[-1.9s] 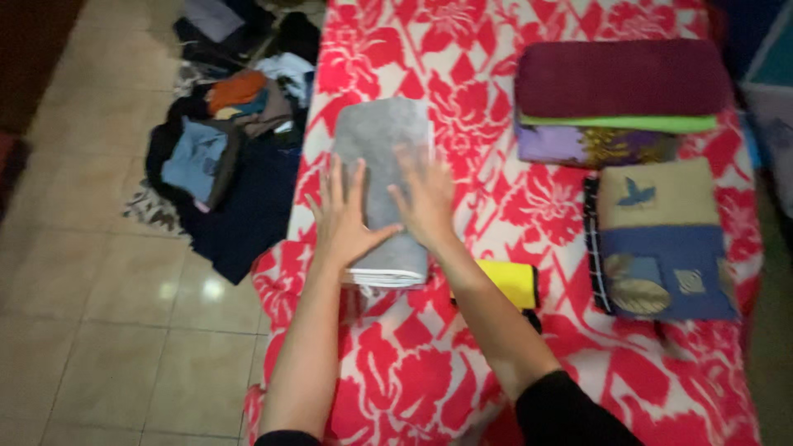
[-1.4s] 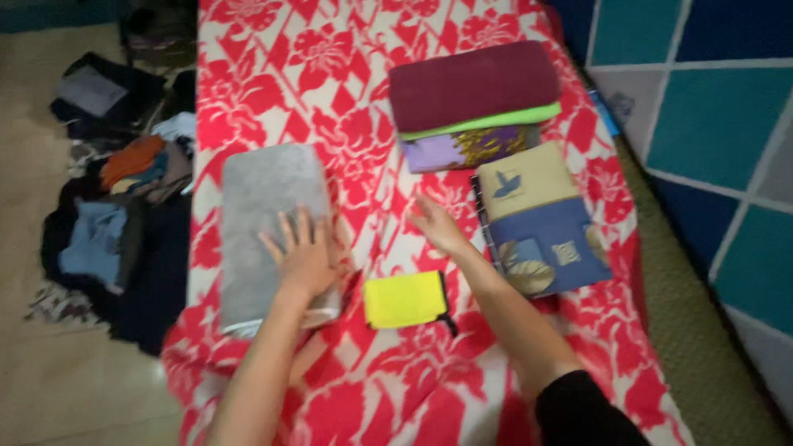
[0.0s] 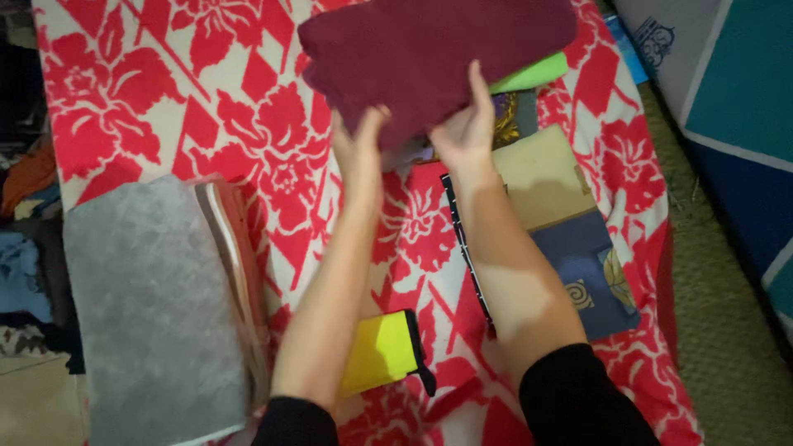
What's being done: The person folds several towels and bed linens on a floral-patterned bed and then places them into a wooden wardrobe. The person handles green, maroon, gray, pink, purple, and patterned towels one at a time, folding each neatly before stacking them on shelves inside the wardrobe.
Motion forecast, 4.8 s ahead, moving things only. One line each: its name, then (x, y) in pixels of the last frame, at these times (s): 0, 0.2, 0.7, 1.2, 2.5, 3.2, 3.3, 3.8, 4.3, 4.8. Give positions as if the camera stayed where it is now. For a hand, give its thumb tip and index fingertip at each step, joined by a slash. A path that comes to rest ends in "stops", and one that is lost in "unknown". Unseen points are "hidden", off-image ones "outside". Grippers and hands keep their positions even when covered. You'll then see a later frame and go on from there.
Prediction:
maroon towel: (428, 62) (421, 98) (300, 330) (186, 362) (139, 329) (136, 329) (159, 324) stops
left hand: (378, 113)/(344, 99) (368, 189)/(331, 143) (171, 217)/(175, 190) (154, 376)/(65, 313) (217, 417)/(149, 379) (227, 422)/(199, 372) (203, 425)/(185, 372) (227, 405)/(181, 332) (221, 384)/(173, 327) (406, 131)/(413, 134)
right hand: (476, 72)/(456, 67) (561, 126)/(520, 81) (400, 301)/(387, 256) (216, 325)/(235, 250) (252, 379)/(254, 336) (247, 342)/(238, 328) (206, 315)/(197, 295) (115, 302)/(114, 236) (189, 275)/(182, 225) (524, 104)/(545, 96)

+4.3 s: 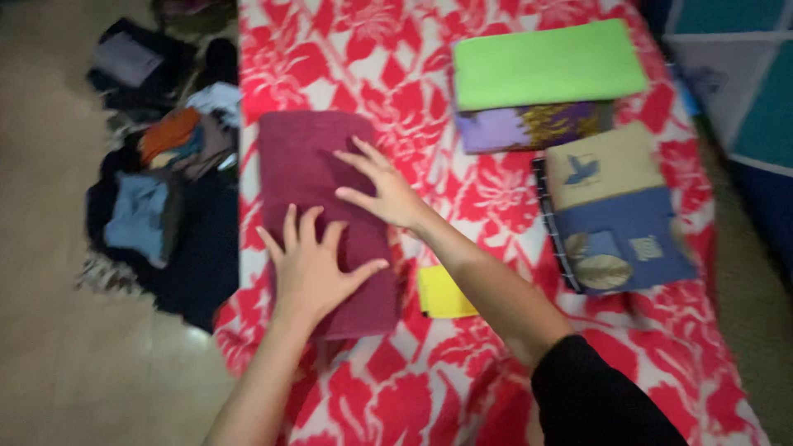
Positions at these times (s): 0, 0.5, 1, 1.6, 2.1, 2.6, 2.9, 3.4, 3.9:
lime green towel: (545, 67) (545, 67) (556, 68) (707, 110) (655, 205) (667, 222) (449, 192) (311, 211) (314, 218)
left hand: (385, 268)/(346, 219) (516, 109)/(514, 117) (534, 83)/(526, 97) (649, 113)/(640, 93) (655, 219)/(618, 187) (639, 249)/(597, 197) (397, 267)/(361, 197) (263, 276)/(233, 232) (343, 293)/(298, 237)
right hand: (347, 189)/(348, 148) (609, 103)/(626, 99) (632, 70)/(628, 72) outside/(789, 144) (716, 285)/(693, 268) (723, 209)/(676, 182) (492, 138)/(473, 127) (328, 176)/(340, 146) (261, 199)/(264, 135)

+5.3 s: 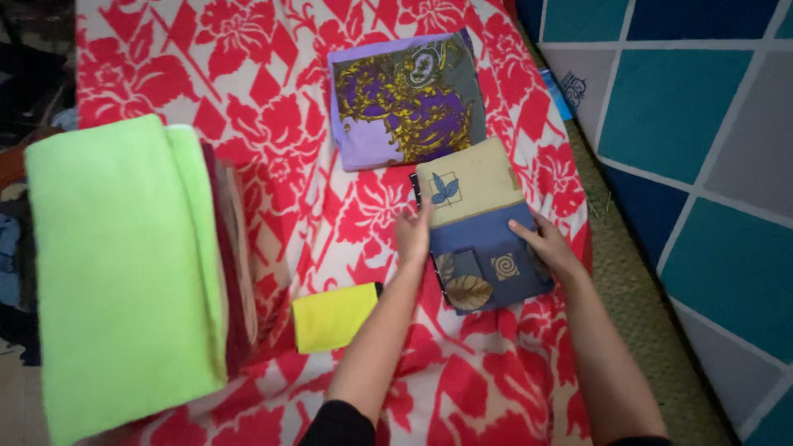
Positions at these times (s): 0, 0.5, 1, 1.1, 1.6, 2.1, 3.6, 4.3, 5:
purple and gold patterned cloth: (406, 102) (406, 96) (358, 102) (371, 133) (511, 196) (524, 206) (456, 134) stops
red and white floral blanket: (335, 217) (335, 217) (335, 217) (335, 217) (335, 217) (335, 217) (335, 217) (364, 308) (310, 122)
left hand: (428, 202)/(412, 210) (391, 119)/(383, 121) (303, 98)/(320, 89) (303, 119)/(330, 109) (445, 174)/(415, 159) (480, 230)/(426, 203) outside outside outside
right hand: (512, 224)/(521, 211) (479, 234)/(500, 202) (469, 171)/(408, 164) (480, 169)/(426, 151) (611, 243)/(587, 229) (597, 260)/(595, 240) outside outside (531, 180)/(527, 137)

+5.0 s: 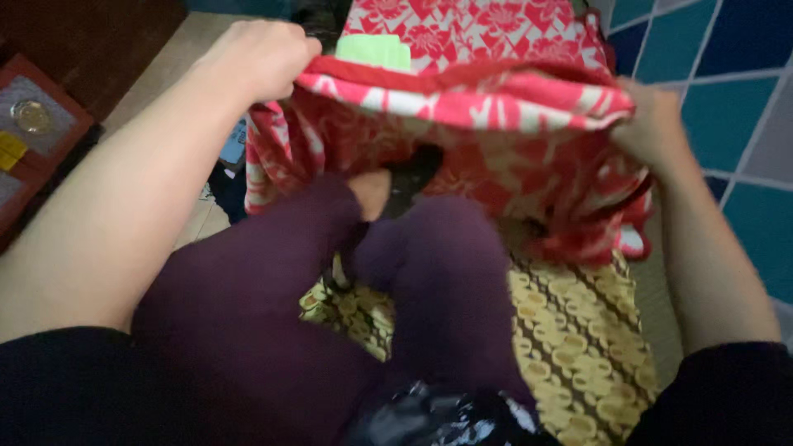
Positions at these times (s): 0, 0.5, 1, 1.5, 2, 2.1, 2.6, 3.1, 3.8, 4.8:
lime green towel: (374, 53) (374, 53) (374, 53) (374, 53) (374, 53) (374, 53) (374, 53) (374, 53) (384, 72) outside
red and white floral blanket: (458, 118) (434, 118) (448, 131) (480, 114) stops
right hand: (602, 114)/(605, 92) (561, 127)/(562, 119) (497, 262)/(498, 257) (452, 194)/(458, 196) (381, 112)/(400, 88) (345, 106)/(358, 79) (267, 97)/(288, 84) (281, 93)/(307, 90) (387, 138)/(432, 147) (321, 21)/(333, 41)

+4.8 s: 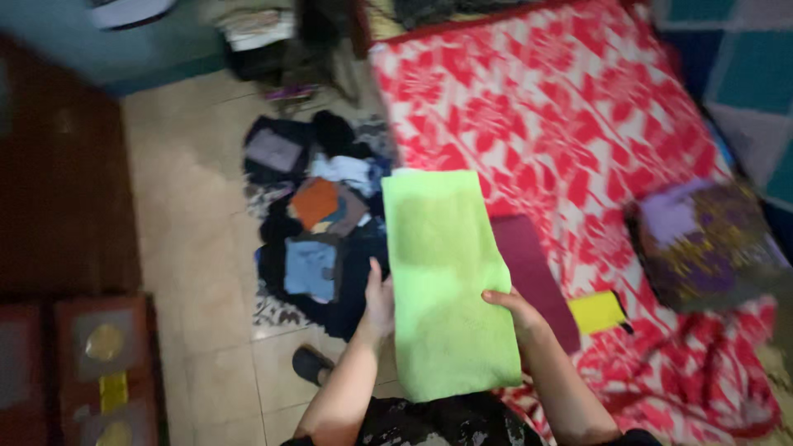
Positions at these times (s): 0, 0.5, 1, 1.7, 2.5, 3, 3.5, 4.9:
lime green towel: (446, 285) (160, 364) (1, 400) outside hidden hidden hidden outside
wooden wardrobe door: (62, 180) (62, 180) (62, 180) (62, 180) (62, 180) outside outside outside
left hand: (391, 263)/(428, 256) (154, 329)/(193, 288) (35, 352)/(68, 310) outside outside outside outside outside
right hand: (486, 297)/(474, 276) (217, 317)/(223, 272) (71, 341)/(53, 294) outside unknown

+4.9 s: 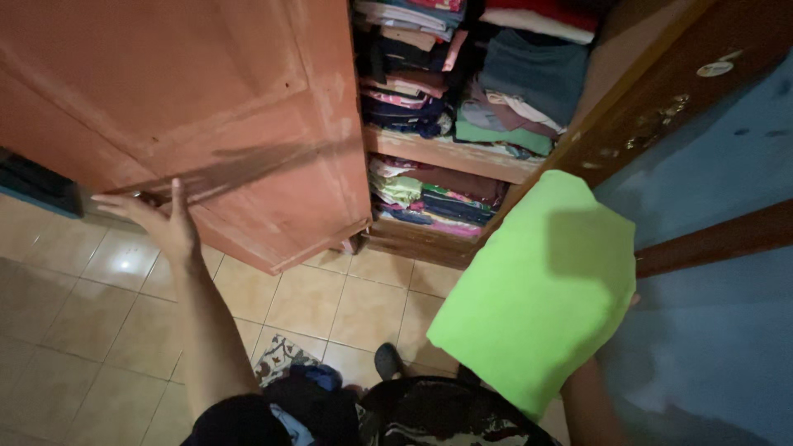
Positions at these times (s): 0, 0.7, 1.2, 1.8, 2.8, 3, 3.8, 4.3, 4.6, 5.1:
lime green towel: (545, 291) (518, 289) (492, 256) (535, 213) (469, 276) (470, 242) (495, 144) (477, 193) (483, 172) (475, 161)
wooden wardrobe door: (198, 111) (238, 128) stops
left hand: (175, 186)/(97, 199) (344, 274)/(368, 256) (466, 259)/(461, 237) (438, 256)/(420, 239) (422, 243)/(448, 237) (410, 183)/(438, 188) (488, 153)/(495, 100) (473, 177)/(475, 148) (475, 165)/(478, 130) (468, 177)/(467, 144)
right hand: (623, 278)/(585, 236) (567, 281)/(525, 256) (537, 264)/(512, 241) (515, 251)/(511, 234) (509, 251)/(506, 199) (520, 221)/(494, 212) (499, 151)/(503, 122) (482, 156)/(490, 146) (482, 149)/(490, 132) (484, 165)/(492, 141)

